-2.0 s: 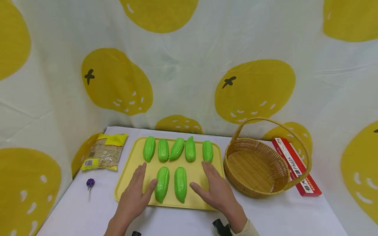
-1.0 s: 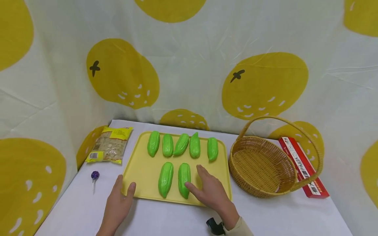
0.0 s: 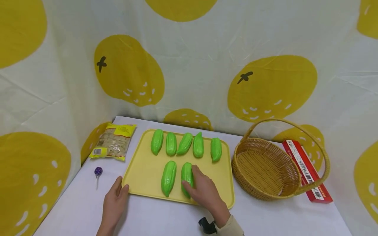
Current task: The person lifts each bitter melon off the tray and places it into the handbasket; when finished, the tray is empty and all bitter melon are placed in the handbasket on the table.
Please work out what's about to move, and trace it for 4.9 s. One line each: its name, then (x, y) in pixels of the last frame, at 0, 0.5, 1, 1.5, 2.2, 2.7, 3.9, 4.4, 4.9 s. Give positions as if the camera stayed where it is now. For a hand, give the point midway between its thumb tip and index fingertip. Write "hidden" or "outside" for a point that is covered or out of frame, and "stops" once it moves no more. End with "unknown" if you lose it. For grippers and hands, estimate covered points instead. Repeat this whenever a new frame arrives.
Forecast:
green bitter melon: (187, 178) (187, 178) (187, 176) (195, 170) (206, 164) (227, 158) (262, 159) (266, 165) (265, 167)
right hand: (192, 173) (192, 175) (193, 174) (200, 170) (211, 163) (233, 158) (268, 157) (271, 163) (271, 164)

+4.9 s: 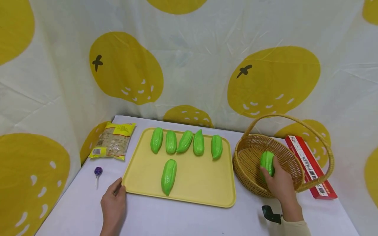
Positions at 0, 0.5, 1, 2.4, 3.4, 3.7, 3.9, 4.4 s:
right hand: (273, 162) (270, 163) (270, 166) (260, 153) (223, 158) (210, 161) (203, 164) (182, 173)

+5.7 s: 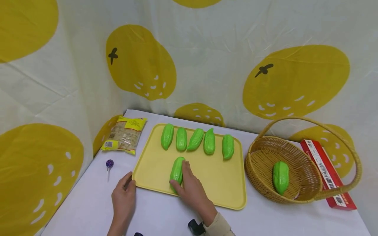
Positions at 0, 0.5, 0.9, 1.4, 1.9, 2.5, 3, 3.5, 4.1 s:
green bitter melon: (177, 173) (174, 173) (174, 173) (178, 169) (192, 164) (206, 159) (229, 157) (249, 158) (271, 162)
right hand: (181, 171) (178, 172) (179, 171) (184, 169) (197, 163) (212, 157) (236, 155) (258, 157) (280, 160)

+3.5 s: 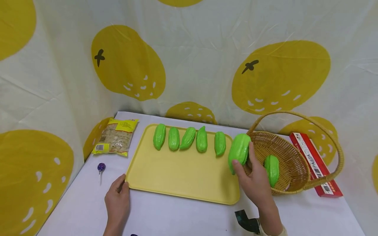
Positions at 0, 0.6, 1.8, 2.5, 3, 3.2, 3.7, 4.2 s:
green bitter melon: (239, 153) (260, 156) (262, 160) (258, 162) stops
right hand: (247, 151) (268, 154) (269, 156) (265, 158) stops

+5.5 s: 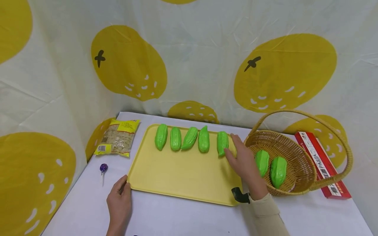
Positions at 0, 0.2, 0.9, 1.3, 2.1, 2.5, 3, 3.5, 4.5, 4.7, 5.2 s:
green bitter melon: (222, 144) (222, 144) (221, 141) (221, 141) (221, 138) (221, 137) (223, 134) (230, 136) (256, 145) (262, 148) (271, 154)
right hand: (233, 141) (228, 141) (223, 140) (222, 139) (222, 137) (222, 135) (224, 132) (232, 134) (258, 143) (264, 145) (273, 151)

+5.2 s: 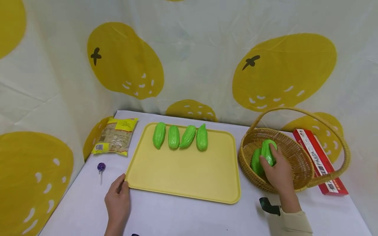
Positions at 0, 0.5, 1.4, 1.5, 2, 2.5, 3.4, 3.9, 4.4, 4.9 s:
right hand: (271, 149) (274, 150) (274, 151) (274, 152) (275, 151) (270, 141) (222, 137) (211, 136) (208, 136) (206, 135)

